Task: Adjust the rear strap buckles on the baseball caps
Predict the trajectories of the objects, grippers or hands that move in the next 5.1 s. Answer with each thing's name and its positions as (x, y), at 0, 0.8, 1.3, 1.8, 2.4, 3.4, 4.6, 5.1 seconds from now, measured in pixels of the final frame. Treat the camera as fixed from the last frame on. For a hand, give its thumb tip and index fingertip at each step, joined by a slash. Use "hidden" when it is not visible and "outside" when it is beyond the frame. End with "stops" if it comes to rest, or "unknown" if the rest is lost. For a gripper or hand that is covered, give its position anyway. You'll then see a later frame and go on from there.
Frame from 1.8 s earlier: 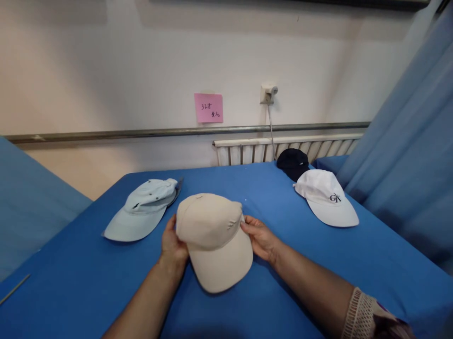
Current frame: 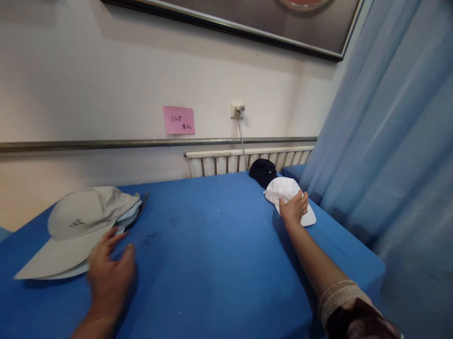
white CK baseball cap: (287, 199) (204, 231) (205, 230) (210, 226) (211, 227) (211, 226) (211, 221) (178, 247)
left hand: (123, 255)/(118, 245) (188, 251)/(185, 235) (186, 251)/(189, 245) (199, 261)/(201, 249) (203, 262)/(207, 255) (193, 254)/(198, 251) (201, 270)/(204, 253) (153, 242)/(173, 240)
right hand: (282, 199)/(299, 191) (226, 209)/(223, 210) (196, 268)/(193, 255) (208, 252)/(207, 251) (201, 259)/(205, 269) (202, 256)/(200, 249) (210, 240)/(213, 235) (214, 232)/(215, 225)

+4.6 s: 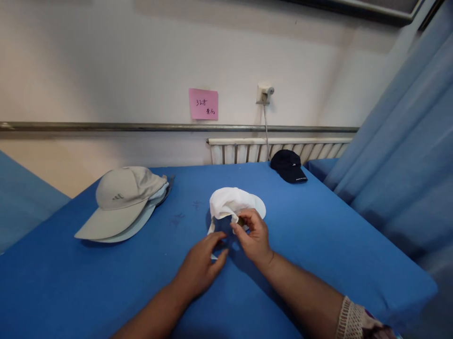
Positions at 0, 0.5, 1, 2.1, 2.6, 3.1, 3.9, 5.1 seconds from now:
white CK baseball cap: (235, 206) (202, 227) (216, 223) (120, 194) stops
dark navy baseball cap: (287, 166) (287, 166) (287, 166) (287, 166) (287, 166) (268, 164) (227, 205) (240, 209)
left hand: (223, 251)/(227, 236) (181, 219)/(198, 220) (181, 214)/(209, 223) (78, 227)/(84, 230) (232, 226)/(234, 226) (227, 218)/(226, 214) (209, 221)/(209, 215) (216, 229)/(213, 218)
right hand: (234, 224)/(236, 221) (236, 217)/(236, 210) (238, 216)/(236, 215) (237, 217)/(237, 216) unknown

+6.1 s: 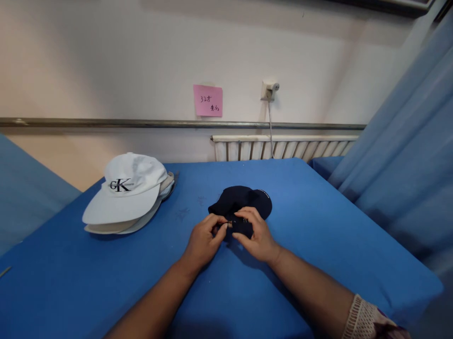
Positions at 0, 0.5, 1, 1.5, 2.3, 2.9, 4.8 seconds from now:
dark navy baseball cap: (240, 204) (242, 206) (243, 206) (241, 208) (239, 210) (206, 253) (120, 184)
left hand: (226, 227)/(229, 226) (228, 228)/(228, 231) (231, 230)/(230, 230) (215, 220)/(214, 220) (245, 245)/(243, 237) unknown
right hand: (235, 233)/(234, 216) (234, 236)/(232, 230) (235, 239)/(231, 234) (241, 236)/(239, 230) (229, 259)/(228, 238) (235, 225)/(224, 232) (250, 210)/(251, 207)

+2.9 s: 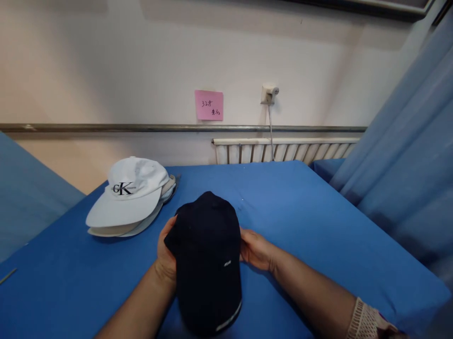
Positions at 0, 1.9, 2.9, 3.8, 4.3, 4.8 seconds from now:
dark navy baseball cap: (206, 256) (124, 187) stops
right hand: (235, 228)/(225, 235) (251, 213)/(252, 210) (289, 157)/(275, 181) (268, 164)/(260, 186) (252, 186)/(250, 199) (248, 224)/(244, 224)

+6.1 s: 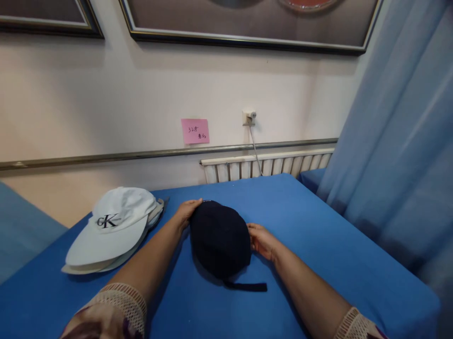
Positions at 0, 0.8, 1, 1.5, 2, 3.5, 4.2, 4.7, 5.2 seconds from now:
dark navy baseball cap: (220, 238) (224, 230) (218, 225) (211, 224) (210, 226) (205, 232) stops
left hand: (206, 199)/(203, 204) (223, 260)/(224, 238) (216, 239)/(217, 225) (200, 245)/(210, 238) (214, 273)/(223, 263) (215, 260)/(214, 265) stops
right hand: (241, 226)/(241, 231) (247, 224)/(251, 224) (245, 227)/(250, 224) (226, 260)/(219, 257) (226, 258)/(225, 259) (221, 255)/(226, 254) (218, 262)/(222, 258) (221, 257)/(225, 255) (219, 262)/(222, 257)

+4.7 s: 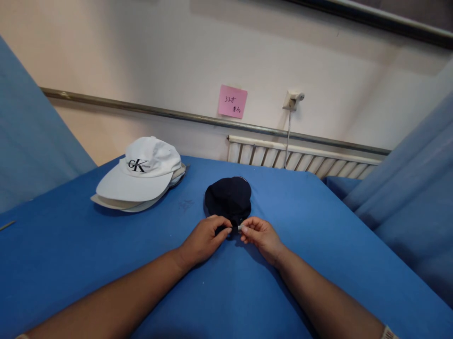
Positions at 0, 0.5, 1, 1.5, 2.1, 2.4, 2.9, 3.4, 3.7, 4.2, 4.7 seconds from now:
left hand: (231, 230)/(233, 232) (232, 232)/(233, 235) (229, 232)/(233, 232) (230, 235)/(235, 235) (229, 233)/(233, 234) (229, 234)/(234, 234) (231, 233)/(233, 234) (230, 233)/(232, 235) (233, 234)/(233, 237) (214, 227)/(226, 226) (224, 232)/(230, 231)
right hand: (241, 228)/(243, 228) (238, 232)/(240, 229) (239, 230)/(242, 229) (237, 234)/(240, 230) (243, 237)/(236, 227) (243, 234)/(238, 230) (242, 235)/(238, 231) (241, 235)/(236, 233) (239, 236)/(235, 235) (246, 231)/(243, 228) (247, 232)/(244, 228)

